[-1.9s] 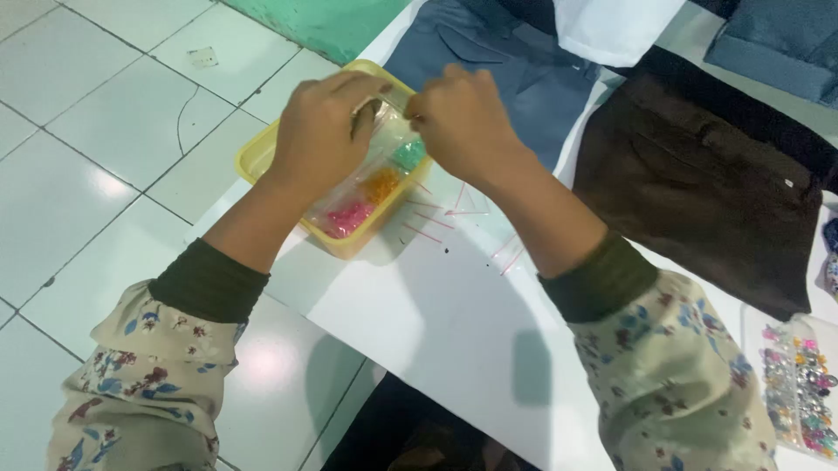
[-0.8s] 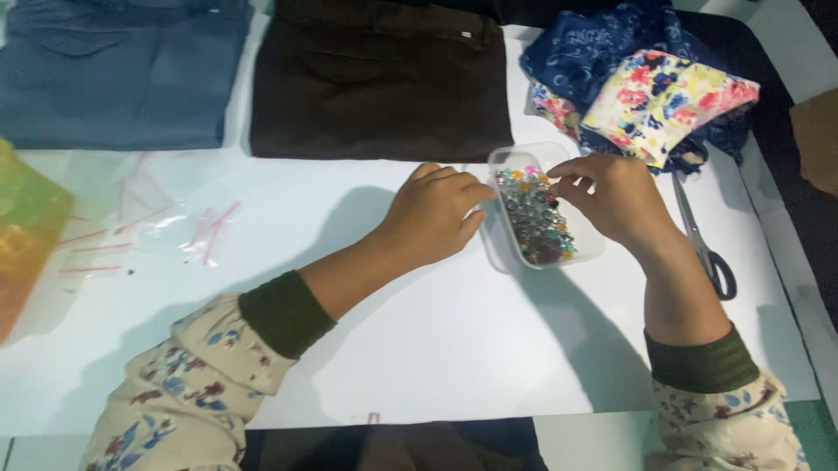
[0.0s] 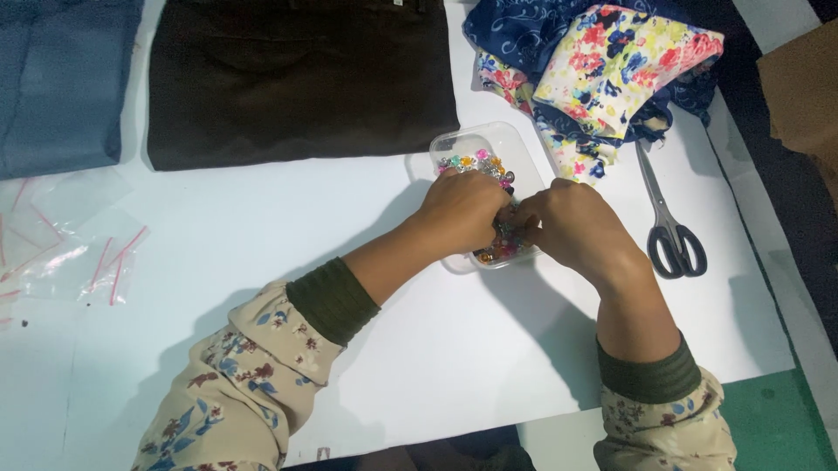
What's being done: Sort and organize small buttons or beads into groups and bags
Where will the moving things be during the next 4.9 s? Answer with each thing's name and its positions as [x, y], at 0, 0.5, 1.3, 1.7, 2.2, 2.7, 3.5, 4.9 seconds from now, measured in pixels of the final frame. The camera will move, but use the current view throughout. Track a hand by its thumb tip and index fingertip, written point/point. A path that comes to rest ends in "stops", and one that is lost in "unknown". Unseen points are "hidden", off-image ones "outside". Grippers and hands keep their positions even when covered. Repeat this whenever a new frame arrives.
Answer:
orange button: hidden hidden hidden hidden hidden [377, 211] [307, 225] [306, 219]
orange button: hidden hidden hidden hidden hidden [407, 220] [321, 226] [319, 219]
left hand: [485, 227]/[500, 212] [481, 202]/[487, 201] [470, 224]/[469, 219] [472, 222]/[469, 215] [486, 218]/[477, 212] [366, 222]/[364, 212] [303, 237]/[303, 223] [465, 168]/[467, 173]
right hand: [523, 233]/[513, 219] [516, 214]/[503, 201] [497, 232]/[488, 220] [492, 234]/[492, 217] [494, 229]/[493, 205] [404, 234]/[397, 222] [324, 237]/[318, 231] [503, 171]/[491, 160]

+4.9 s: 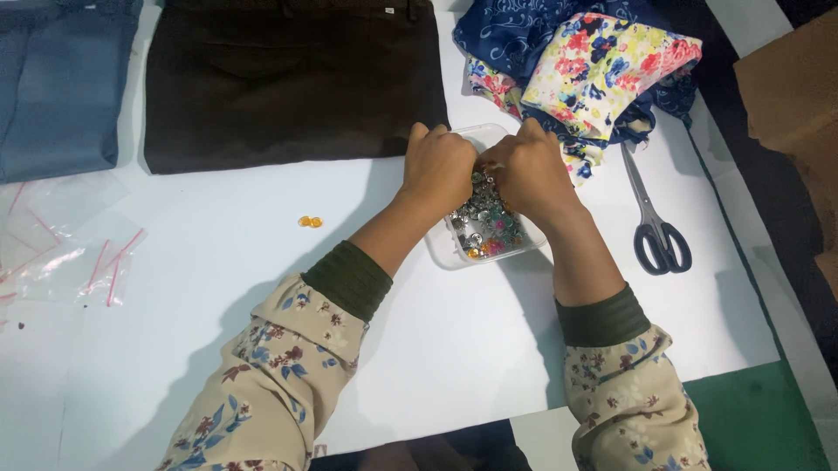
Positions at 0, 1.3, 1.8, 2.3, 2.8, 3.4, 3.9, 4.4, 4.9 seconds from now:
left hand: [458, 170]/[460, 174] [456, 169]/[456, 161] [289, 223]/[295, 212] [294, 240]/[298, 212] [292, 226]/[277, 216] [449, 180]/[457, 167] [461, 159]/[466, 161] [465, 167]/[482, 155] [384, 201]/[393, 170]
right hand: [494, 171]/[482, 161] [485, 160]/[477, 151] [340, 231]/[334, 225] [316, 236]/[308, 231] [340, 214]/[332, 211] [497, 169]/[495, 159] [496, 174]/[494, 167] [497, 171]/[502, 164] [434, 179]/[439, 169]

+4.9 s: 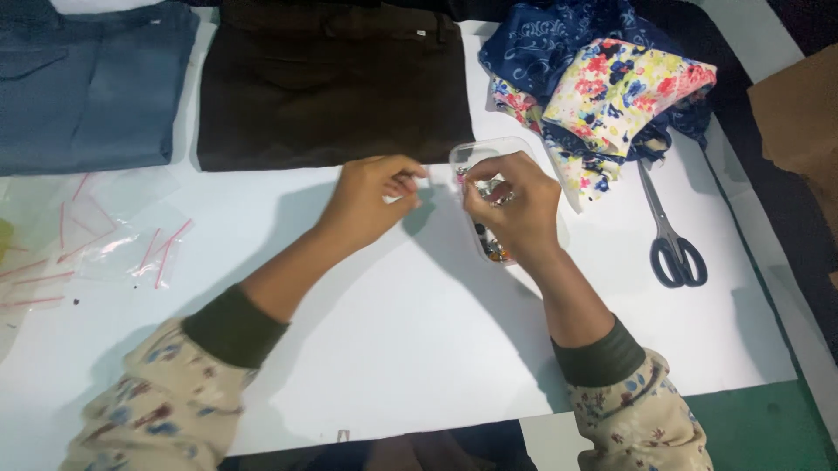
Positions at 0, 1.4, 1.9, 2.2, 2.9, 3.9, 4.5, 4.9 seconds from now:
orange button: [463, 181] hidden [344, 240] stops
orange button: hidden hidden hidden hidden hidden [483, 199] [329, 247] [335, 253]
left hand: [415, 205]/[425, 176] [357, 234]/[357, 221] [481, 205]/[482, 204] [475, 196]/[479, 195] [477, 199]/[480, 191] [481, 210]/[486, 195] [320, 254]/[321, 246] [322, 260]/[324, 253]
right hand: [464, 185]/[470, 176] [407, 215]/[398, 197] [537, 204]/[534, 199] [534, 210]/[532, 209] [537, 212]/[535, 215] [519, 200]/[516, 188] [364, 257]/[361, 250] [342, 260]/[342, 250]

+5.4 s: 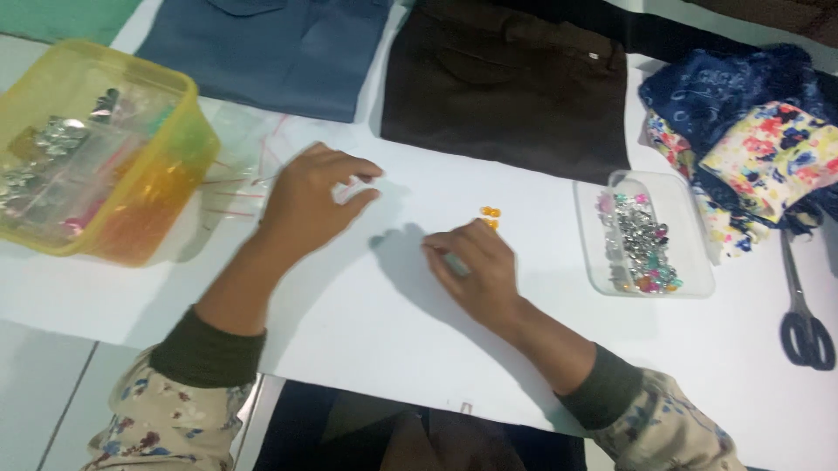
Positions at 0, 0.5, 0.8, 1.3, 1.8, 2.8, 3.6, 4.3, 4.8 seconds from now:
small clear zip bag: hidden [291, 191] [292, 195] [289, 177] [408, 149] [451, 177] [460, 186] [452, 191] [445, 184]
left hand: [371, 193]/[378, 174] [298, 213]/[300, 178] [296, 208]/[297, 188] [290, 176]/[289, 175] [411, 131]/[391, 145] [457, 176]/[443, 179] [464, 214]/[448, 198] [455, 202]/[462, 173] [462, 198]/[458, 166]
right hand: [427, 247]/[421, 241] [314, 201]/[310, 188] [320, 198]/[316, 197] [320, 205]/[309, 175] [414, 152]/[413, 145] [470, 174]/[466, 164] [458, 189]/[461, 180] [483, 190]/[481, 178] [474, 241]/[478, 241]

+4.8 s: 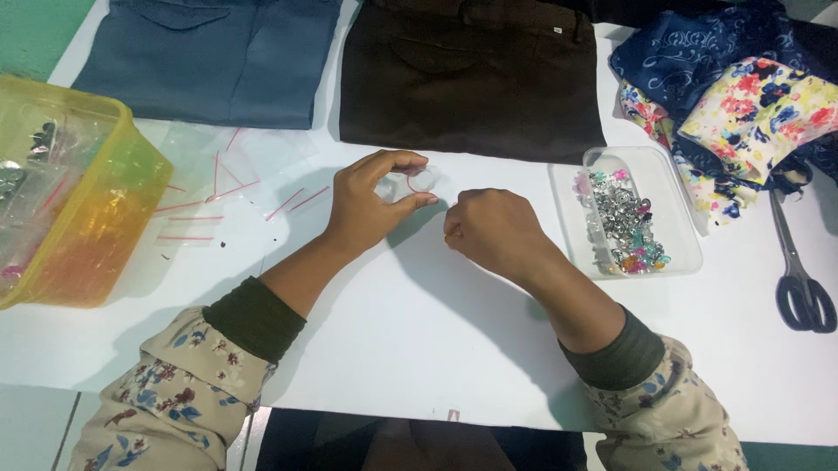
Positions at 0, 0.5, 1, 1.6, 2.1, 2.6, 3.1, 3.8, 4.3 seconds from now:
orange button: [458, 217] [458, 217] [458, 217] [458, 217] [458, 217] [458, 217] [458, 217] [454, 199] [449, 183]
orange button: [456, 226] [456, 226] [456, 226] hidden hidden [445, 184] hidden hidden hidden
orange button: [451, 222] [449, 203] hidden hidden hidden hidden hidden hidden hidden
left hand: [434, 196]/[424, 162] [439, 199]/[428, 169] [441, 204]/[430, 174] [439, 202]/[431, 173] [439, 202]/[431, 173] [446, 207]/[431, 174] [443, 203]/[430, 173] [443, 203]/[432, 173] [447, 209]/[437, 171]
right hand: [454, 238]/[458, 237] [457, 209]/[458, 198] [454, 187]/[455, 178] [464, 224]/[461, 222] [459, 226]/[460, 226] [451, 188]/[451, 182] [467, 185]/[471, 179] [470, 213]/[466, 214] [452, 184]/[453, 180]

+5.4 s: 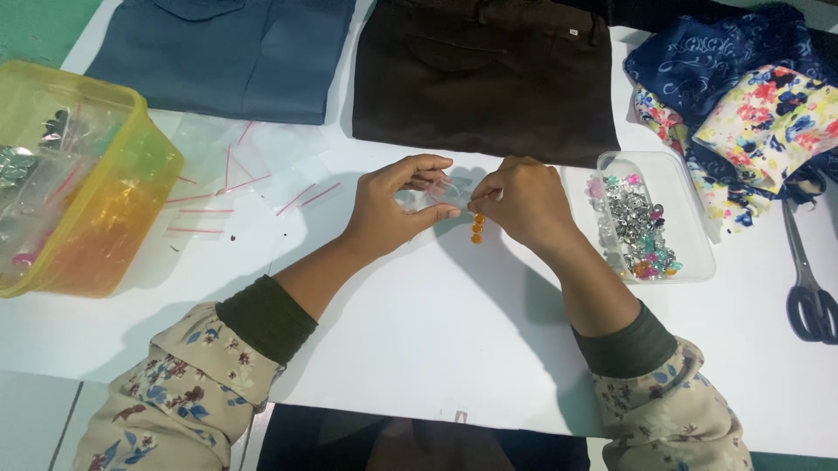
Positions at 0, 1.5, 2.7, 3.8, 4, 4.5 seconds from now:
orange button: [480, 206] [480, 206] [449, 180] hidden hidden hidden
right hand: [478, 207]/[478, 200] [484, 189]/[485, 182] [455, 183]/[454, 177] [481, 216]/[479, 209] stops

